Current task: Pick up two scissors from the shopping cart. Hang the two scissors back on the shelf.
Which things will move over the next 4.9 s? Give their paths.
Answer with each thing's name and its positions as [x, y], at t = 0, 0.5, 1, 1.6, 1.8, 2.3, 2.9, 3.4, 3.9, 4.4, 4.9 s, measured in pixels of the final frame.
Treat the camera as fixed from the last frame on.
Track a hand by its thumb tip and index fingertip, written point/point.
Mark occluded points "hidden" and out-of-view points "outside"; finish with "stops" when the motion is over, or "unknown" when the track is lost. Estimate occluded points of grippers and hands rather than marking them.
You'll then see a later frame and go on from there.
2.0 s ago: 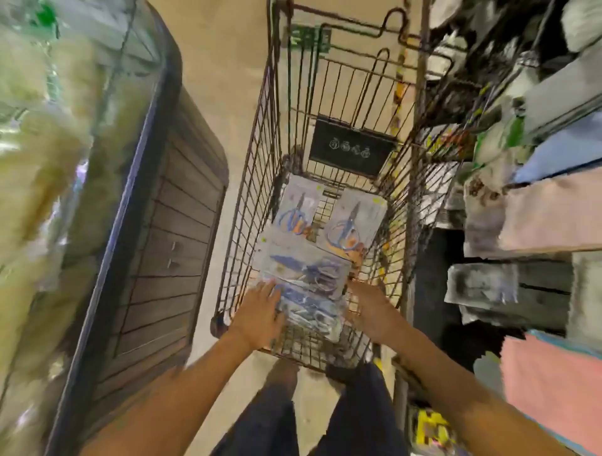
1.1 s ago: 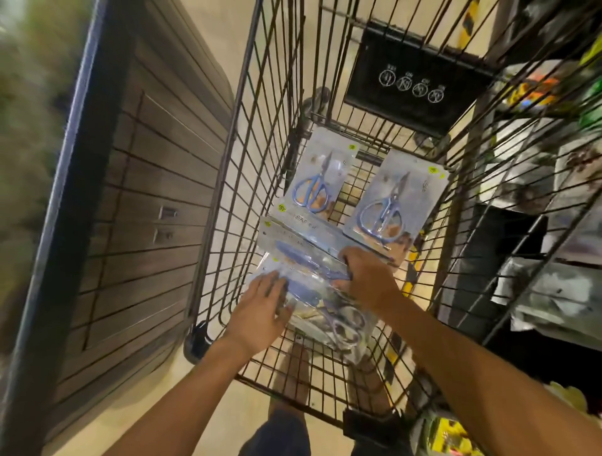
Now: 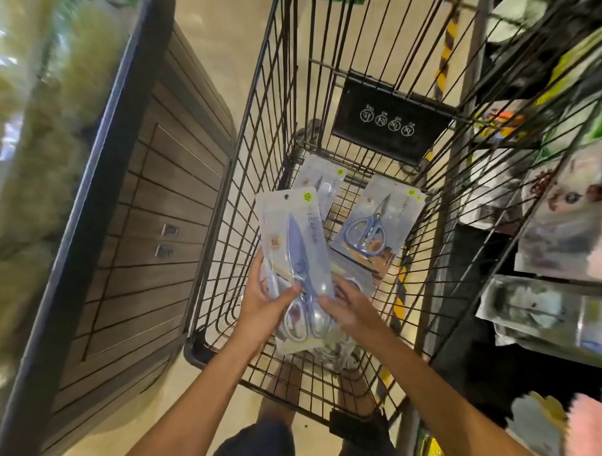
packaged dark blue kitchen scissors: [297, 268] [276, 263] [272, 262] [298, 217] [406, 322] hidden hidden hidden hidden hidden hidden
left hand: [303, 289]/[273, 249] [276, 284]/[250, 239] [273, 284]/[250, 237] [284, 292]/[181, 25] unknown
right hand: [320, 299]/[318, 276] [331, 299]/[337, 263] [341, 295]/[342, 250] [549, 454]/outside unknown

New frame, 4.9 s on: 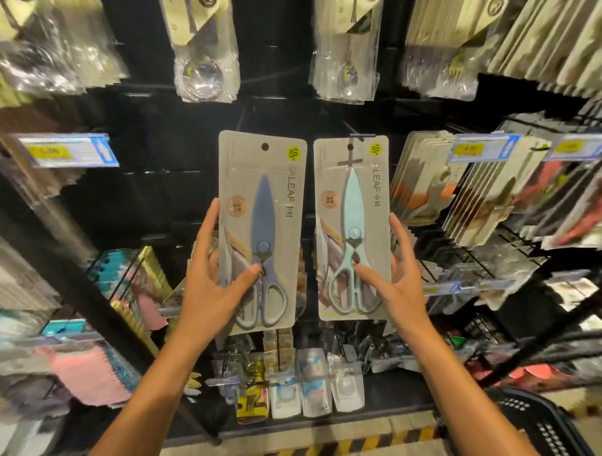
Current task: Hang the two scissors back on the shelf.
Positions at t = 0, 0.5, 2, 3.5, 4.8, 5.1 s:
packaged dark blue kitchen scissors: [262, 231] [267, 216] [271, 198] [335, 222] [320, 169] [320, 169]
packaged light blue kitchen scissors: [353, 228] [366, 214] [379, 137] [379, 137] hidden hidden
left hand: [259, 266]/[218, 203] [274, 247]/[229, 187] [283, 228]/[239, 167] [345, 244]/[311, 187] [270, 282]/[260, 249] [203, 398]/[178, 371]
right hand: [358, 265]/[391, 217] [355, 254]/[383, 209] [324, 225]/[339, 185] [358, 241]/[380, 195] [308, 269]/[296, 240] [243, 356]/[219, 324]

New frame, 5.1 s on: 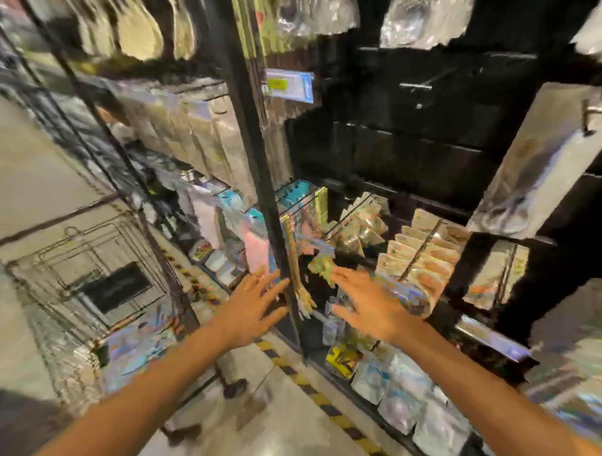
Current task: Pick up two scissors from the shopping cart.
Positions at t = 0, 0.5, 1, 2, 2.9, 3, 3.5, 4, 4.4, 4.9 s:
packaged dark blue kitchen scissors: hidden [150, 381] [150, 381] [150, 381] [142, 382] [137, 375] [121, 356] [95, 376] [94, 380] [75, 356]
packaged light blue kitchen scissors: hidden [138, 361] [138, 361] [138, 361] [138, 361] [138, 361] [138, 361] [140, 359] [145, 361] [127, 331]
left hand: [287, 307]/[287, 281] [108, 382]/[118, 366] [27, 410]/[55, 394] [124, 379]/[123, 394] [125, 387]/[112, 388] [118, 375]/[104, 380] [121, 355]/[100, 362] [98, 380]/[67, 377] [98, 383]/[66, 381] [77, 361]/[46, 357]
right hand: [330, 302]/[328, 267] [173, 357]/[175, 327] [117, 368]/[133, 348] [160, 361]/[159, 357] [155, 374]/[153, 374] [152, 367]/[153, 366] [131, 350]/[131, 346] [146, 355]/[137, 341] [156, 357]/[134, 350] [139, 330]/[124, 313]

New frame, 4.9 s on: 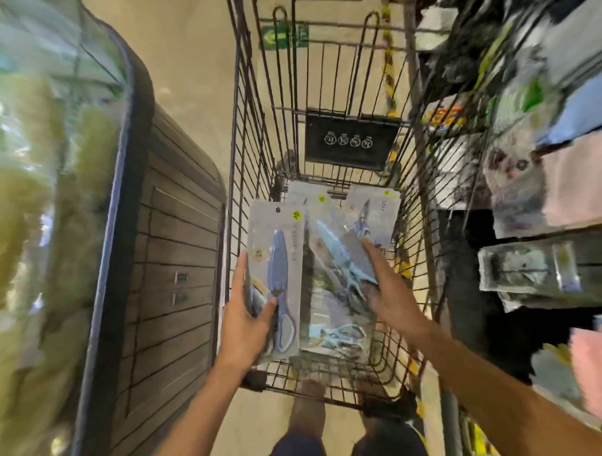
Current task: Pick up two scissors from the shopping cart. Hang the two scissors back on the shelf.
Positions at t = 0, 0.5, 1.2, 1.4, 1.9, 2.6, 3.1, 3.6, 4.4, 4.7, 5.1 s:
packaged dark blue kitchen scissors: [277, 279] [317, 281] hidden hidden hidden hidden hidden hidden hidden hidden hidden
packaged light blue kitchen scissors: [344, 263] [513, 340] hidden hidden hidden hidden hidden hidden hidden hidden hidden
left hand: [277, 297]/[246, 252] [308, 309]/[266, 211] unknown
right hand: [362, 284]/[362, 240] [488, 388]/[572, 328] unknown

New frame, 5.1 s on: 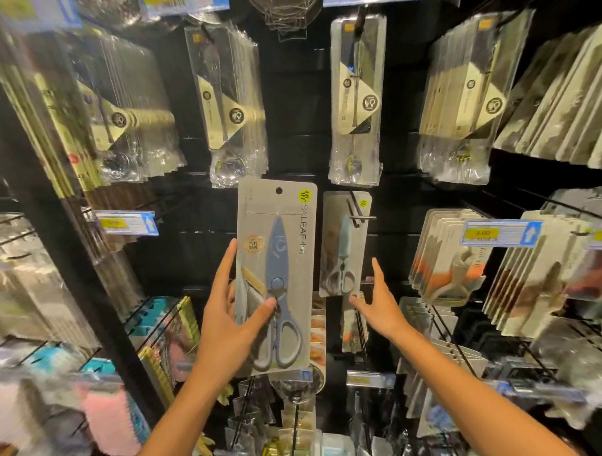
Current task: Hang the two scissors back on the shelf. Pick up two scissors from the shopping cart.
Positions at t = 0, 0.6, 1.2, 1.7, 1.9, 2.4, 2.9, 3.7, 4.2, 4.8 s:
packaged dark blue kitchen scissors: [276, 277] [309, 302] [350, 312] [354, 302] [354, 282] [352, 255] [352, 238] hidden hidden hidden
left hand: [276, 301]/[236, 243] [310, 329]/[273, 267] [348, 339]/[314, 262] [354, 324]/[321, 255] [348, 311]/[325, 251] [352, 278]/[329, 229] [324, 305]/[317, 272] outside outside outside
right hand: [346, 298]/[372, 257] [343, 328]/[354, 279] [383, 335]/[392, 286] [382, 322]/[390, 279] [368, 314]/[388, 266] [348, 275]/[377, 238] [353, 316]/[353, 286] outside outside outside

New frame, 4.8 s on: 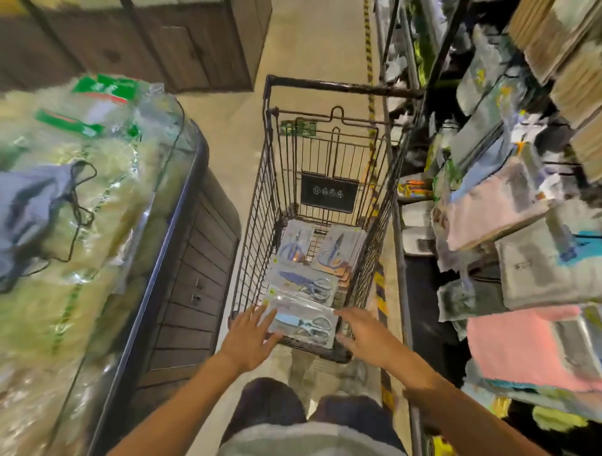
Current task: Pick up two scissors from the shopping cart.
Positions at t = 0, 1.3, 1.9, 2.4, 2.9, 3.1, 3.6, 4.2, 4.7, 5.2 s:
packaged light blue kitchen scissors: [300, 322] [292, 313] [292, 294] [288, 282] [270, 267] [270, 270] [267, 258] [280, 219] [364, 315] outside
packaged dark blue kitchen scissors: hidden hidden hidden hidden [296, 310] [297, 316] [305, 288] [357, 237] [474, 373] outside
left hand: [280, 330]/[273, 306] [281, 313]/[276, 306] [283, 297]/[272, 287] [289, 288]/[272, 264] [268, 286]/[256, 257] [267, 288]/[256, 259] [266, 276]/[255, 244] [281, 229]/[260, 179] [353, 342]/[347, 241] outside
right hand: [338, 336]/[338, 311] [299, 324]/[300, 304] [308, 299]/[306, 294] [302, 296]/[298, 286] [303, 316]/[307, 300] [306, 322]/[302, 306] [312, 297]/[311, 274] [348, 269]/[387, 234] [441, 418]/[552, 395] unknown

